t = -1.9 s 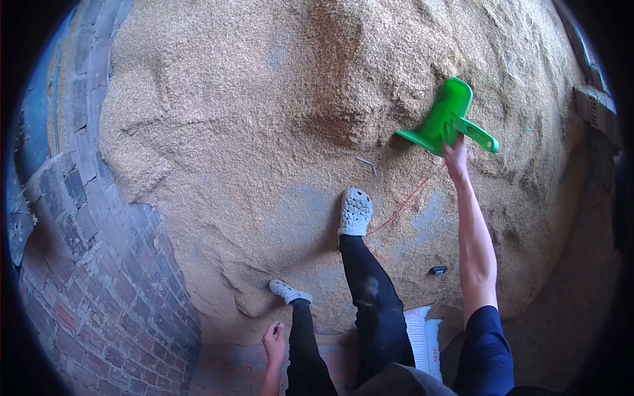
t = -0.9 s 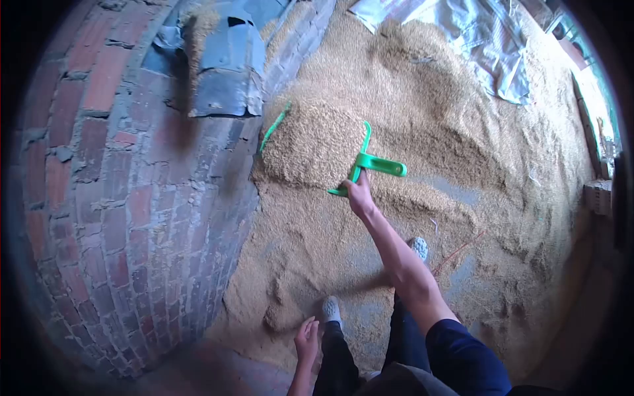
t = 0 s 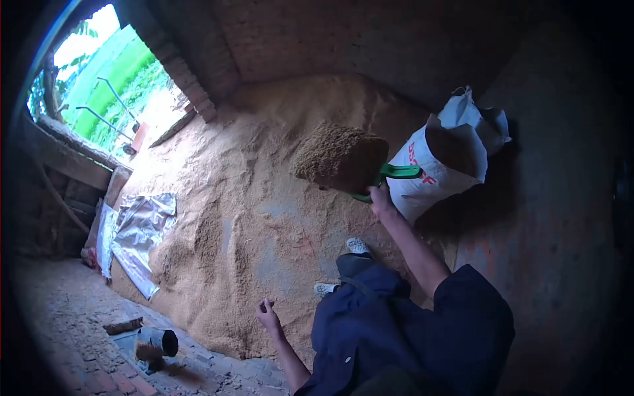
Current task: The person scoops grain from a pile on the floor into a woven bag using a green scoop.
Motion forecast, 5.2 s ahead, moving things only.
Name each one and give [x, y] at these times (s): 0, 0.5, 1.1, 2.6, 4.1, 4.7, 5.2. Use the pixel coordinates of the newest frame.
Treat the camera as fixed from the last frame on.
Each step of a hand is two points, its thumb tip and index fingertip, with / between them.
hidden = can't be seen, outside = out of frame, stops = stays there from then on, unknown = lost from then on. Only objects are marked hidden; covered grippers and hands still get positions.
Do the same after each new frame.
green plastic scoop: [355, 165] [483, 152] [489, 122] [231, 204] [201, 227] [200, 293] [200, 291]
left hand: [266, 300]/[268, 301] [317, 239]/[317, 241] [309, 258]/[308, 258] [255, 333]/[261, 333] [225, 298]/[229, 297] [221, 303]/[227, 304] [209, 343]/[216, 353]
right hand: [365, 188]/[373, 171] [486, 164]/[498, 154] [498, 133]/[498, 126] [236, 200]/[239, 194] [205, 226]/[203, 222] [205, 287]/[200, 284] [206, 285]/[201, 284]

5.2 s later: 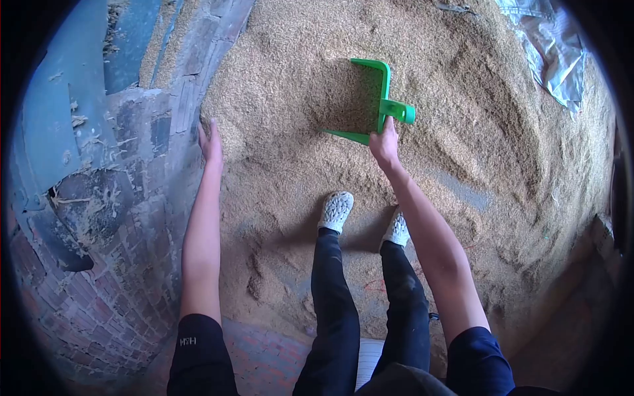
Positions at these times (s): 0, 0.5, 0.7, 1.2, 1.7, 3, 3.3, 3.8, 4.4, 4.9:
green plastic scoop: [365, 102] [359, 122] [375, 145] [443, 387] outside outside outside outside outside outside
left hand: [213, 119]/[200, 123] [344, 120]/[332, 96] [298, 170]/[278, 134] [238, 344]/[249, 342] outside outside outside outside outside [252, 385]/[250, 377]
right hand: [378, 134]/[385, 112] [361, 152]/[377, 131] [374, 190]/[393, 168] outside/[425, 393] outside outside outside outside outside outside

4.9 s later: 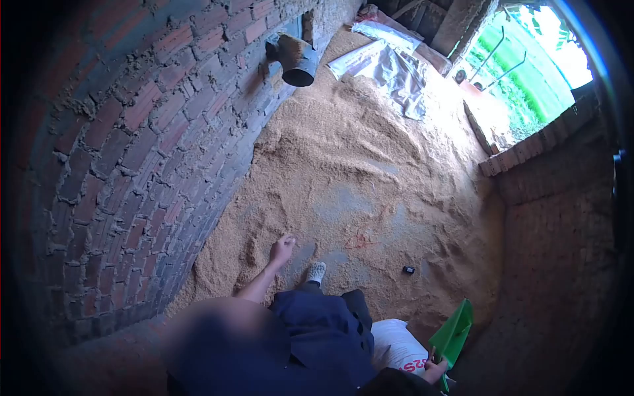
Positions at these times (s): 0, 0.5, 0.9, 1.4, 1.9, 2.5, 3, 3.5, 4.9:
green plastic scoop: [452, 338] [365, 190] [297, 157] [289, 160] [286, 166] [270, 164] [273, 164] [281, 159] [289, 160]
left hand: [294, 240]/[291, 235] [281, 208]/[282, 206] [285, 157]/[272, 162] [273, 162]/[269, 158] [275, 146]/[267, 146] [283, 129]/[281, 123] [279, 134]/[279, 126] [280, 150]/[283, 143] [304, 137]/[303, 130]
right hand: [442, 355]/[441, 350] [369, 212]/[366, 210] [300, 176]/[301, 176] [287, 173]/[288, 176] [277, 173]/[275, 177] [261, 170]/[264, 175] [267, 171]/[266, 175] [278, 164]/[280, 167] [288, 167]/[289, 170]

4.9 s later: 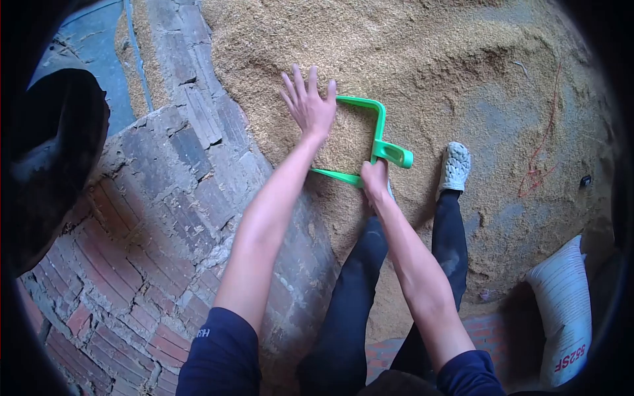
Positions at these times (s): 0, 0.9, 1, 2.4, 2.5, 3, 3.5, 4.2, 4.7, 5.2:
green plastic scoop: [353, 141] [394, 118] [447, 132] outside outside hidden hidden hidden hidden hidden
left hand: [335, 83]/[312, 68] [282, 261]/[277, 258] [251, 350]/[242, 355] unknown
right hand: [367, 164]/[371, 158] [430, 182]/[433, 165] [480, 223]/[487, 192] outside outside unknown

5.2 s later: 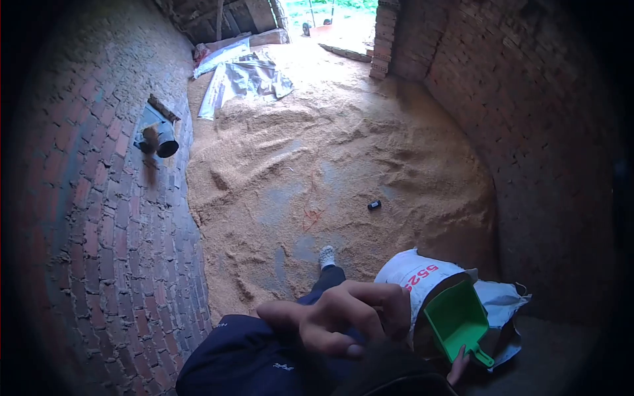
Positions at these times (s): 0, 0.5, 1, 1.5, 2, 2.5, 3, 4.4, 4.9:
empty plain white woven sack: [222, 55] [222, 55] [222, 55] [222, 55] [222, 55] [222, 55] [222, 55] [194, 23] [204, 33]
left hand: [352, 354]/[375, 349] [170, 166]/[201, 175] [186, 82]/[203, 78] [250, 156]/[247, 156] [255, 172]/[256, 179] [199, 73]/[200, 75] [185, 24]/[189, 24] [189, 14]/[191, 16] [194, 36]/[192, 38]
right hand: [464, 347]/[468, 344] [479, 232]/[499, 223] [363, 135]/[371, 124] [297, 57]/[301, 52] [253, 50]/[257, 49] [228, 37]/[231, 36] [237, 53]/[240, 55] [200, 2]/[199, 4] [223, 28]/[224, 31]

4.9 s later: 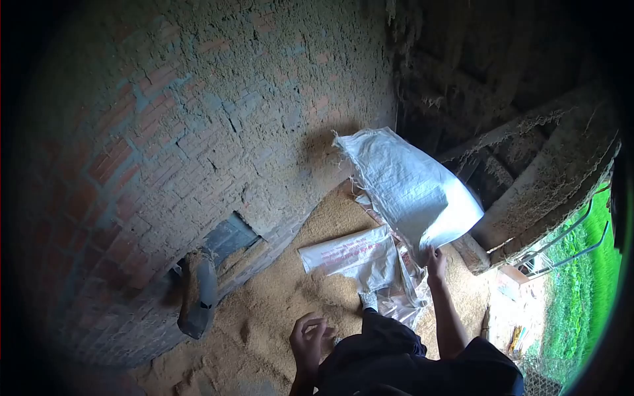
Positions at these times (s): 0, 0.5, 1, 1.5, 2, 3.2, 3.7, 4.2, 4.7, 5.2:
empty plain white woven sack: [408, 188] [392, 263] [344, 324] [289, 364] [313, 365] [301, 393] outside outside outside outside
left hand: [321, 322]/[317, 314] [328, 317]/[338, 319] [297, 354]/[292, 344] outside outside unknown
right hand: [430, 244]/[426, 248] [369, 313]/[369, 321] [324, 368]/[339, 366] [328, 390]/[320, 374] outside/[318, 386] outside outside outside outside outside

